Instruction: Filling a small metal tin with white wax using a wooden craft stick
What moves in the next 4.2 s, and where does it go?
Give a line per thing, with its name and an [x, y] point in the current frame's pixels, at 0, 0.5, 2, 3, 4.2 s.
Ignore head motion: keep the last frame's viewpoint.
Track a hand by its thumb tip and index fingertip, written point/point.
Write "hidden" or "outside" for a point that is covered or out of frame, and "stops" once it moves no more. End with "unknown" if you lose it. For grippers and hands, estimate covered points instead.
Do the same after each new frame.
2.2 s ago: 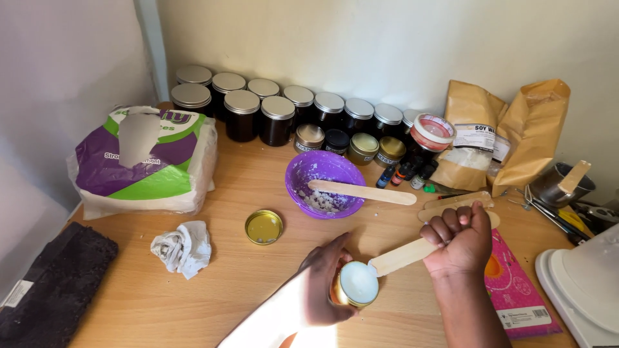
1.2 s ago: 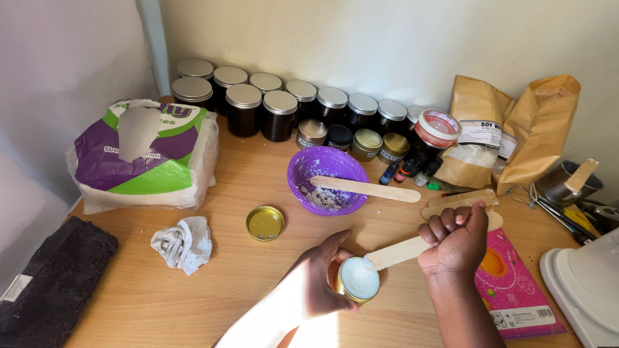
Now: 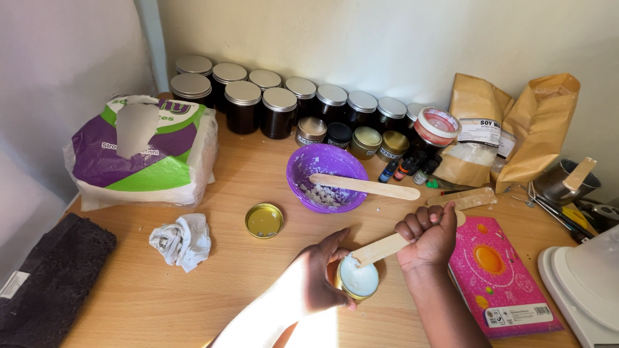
wooden craft stick: [406, 239] [421, 240] [425, 239] [424, 237] [416, 240]
left hand: [355, 312]/[347, 229] [362, 315]/[352, 228] [349, 303]/[352, 225] [358, 307]/[339, 216] [368, 318]/[347, 219]
right hand: [451, 200]/[435, 221] [471, 198]/[454, 222] [473, 196]/[457, 222] [474, 200]/[455, 225] [466, 200]/[450, 223]

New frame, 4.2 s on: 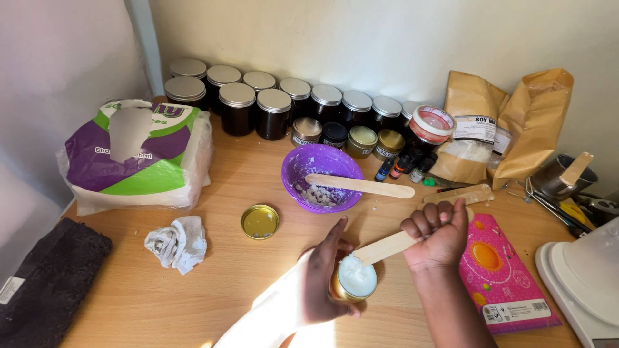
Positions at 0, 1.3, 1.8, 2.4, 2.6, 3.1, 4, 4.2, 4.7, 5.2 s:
small gold metal tin of white wax: [354, 279] [349, 272] [348, 273] [351, 274] [351, 272] [346, 268] [349, 280] [350, 281] [352, 278] [355, 278]
wooden craft stick: [411, 237] [412, 235] [402, 233] [418, 234] [420, 235] [420, 235] [399, 239] [393, 241] [414, 237] [412, 237]
left hand: [363, 316]/[341, 218] [350, 297]/[322, 206] [346, 296]/[325, 204] [361, 306]/[325, 210] [363, 300]/[323, 215] [351, 292]/[317, 206] [343, 301]/[325, 206] [345, 301]/[328, 209] [361, 308]/[322, 221] [350, 302]/[342, 222]
right hand: [459, 196]/[444, 220] [462, 198]/[443, 222] [448, 196]/[430, 219] [470, 196]/[452, 221] [472, 198]/[453, 222] [476, 200]/[452, 224] [443, 201]/[427, 224] [436, 202]/[424, 225] [465, 199]/[448, 223] [462, 198]/[446, 222]

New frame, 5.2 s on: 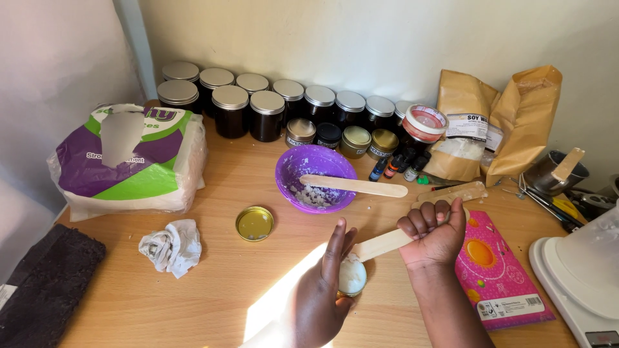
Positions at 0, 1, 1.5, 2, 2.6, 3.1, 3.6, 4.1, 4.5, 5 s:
wooden craft stick: [407, 236] [406, 240] [404, 239] [398, 238] [410, 232] [419, 232] [425, 235] [418, 236] [408, 237] [400, 236]
left hand: [347, 302]/[337, 222] outside/[351, 229] outside/[355, 233] outside/[371, 245] [373, 338]/[351, 241] [356, 302]/[327, 219] [349, 299]/[323, 222] [347, 300]/[325, 227] [348, 301]/[324, 228] [345, 304]/[323, 219]
right hand: [456, 196]/[441, 221] [463, 194]/[445, 224] [455, 195]/[443, 221] [438, 196]/[431, 218] [458, 200]/[449, 221] [473, 190]/[448, 217] [482, 195]/[452, 221] [468, 199]/[445, 222] [457, 198]/[434, 223] [445, 197]/[427, 221]

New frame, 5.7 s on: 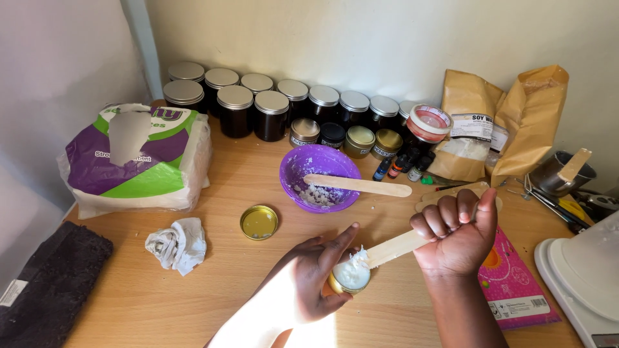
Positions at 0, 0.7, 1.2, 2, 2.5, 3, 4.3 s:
wooden craft stick: [428, 233] [421, 233] [423, 234] [408, 235] [368, 217] [400, 231] [397, 171]
left hand: [349, 300]/[354, 223] [364, 308]/[350, 225] [363, 314]/[340, 214] [370, 313]/[344, 214] [365, 321]/[339, 218] [320, 279]/[306, 202] [321, 223]/[314, 210]
right hand: [491, 190]/[464, 222] [473, 187]/[451, 219] [474, 187]/[459, 217] [446, 176]/[431, 208] [390, 154]/[379, 193] [437, 172]/[423, 203] [445, 146]/[419, 160]

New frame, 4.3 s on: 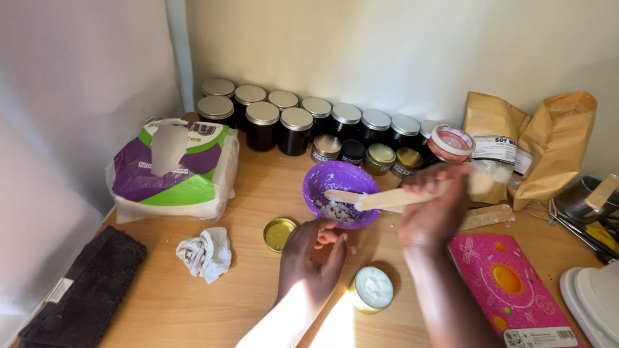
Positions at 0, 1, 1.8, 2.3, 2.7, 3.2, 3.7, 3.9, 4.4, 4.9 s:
wooden craft stick: [422, 192] [381, 210] [367, 220] [384, 199] stops
wooden craft stick: [372, 201] [302, 211] [283, 208] [297, 205] [324, 212] [319, 216] [311, 213] [312, 213] [374, 232] [444, 227]
left hand: [343, 238]/[337, 224] [300, 204]/[298, 191] [261, 206]/[277, 201] [290, 202]/[297, 190] [338, 220]/[339, 204] [321, 225]/[332, 215] [312, 226]/[318, 209] [314, 226]/[319, 207] [390, 292]/[363, 213] [380, 314]/[381, 270]
right hand: [468, 168]/[441, 181] [395, 202]/[398, 206] [368, 235]/[362, 211] [399, 217]/[402, 213] [421, 217]/[416, 216] [359, 248]/[343, 245] [384, 221]/[377, 219] [361, 209]/[343, 202] [366, 226]/[360, 203] [434, 219]/[418, 200]

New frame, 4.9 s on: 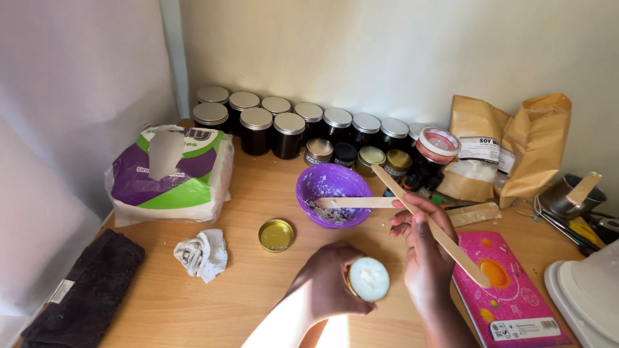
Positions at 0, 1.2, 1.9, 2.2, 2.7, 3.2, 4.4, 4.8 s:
small gold metal tin of white wax: [367, 279] [340, 185] [338, 183] [342, 185] [330, 163] [361, 292] stops
wooden craft stick: [368, 202] [368, 202] [368, 202] [368, 202] [368, 202] [368, 202] [285, 221] [287, 219]
wooden craft stick: [429, 225] [397, 224] [397, 233] [399, 230] [393, 229] [380, 214] [373, 208] [365, 211]
left hand: [372, 310]/[372, 268] [333, 201]/[347, 162] [324, 202]/[346, 164] [336, 202]/[350, 168] [333, 178]/[319, 140] [366, 335]/[357, 272] [275, 212]/[285, 203] [278, 210]/[287, 198]
right hand: [420, 217]/[406, 200] [381, 211]/[372, 203] [377, 219]/[368, 212] [381, 218]/[371, 207] [375, 219]/[375, 212] [376, 217]/[378, 209] [377, 217]/[374, 219] [368, 225]/[359, 217]

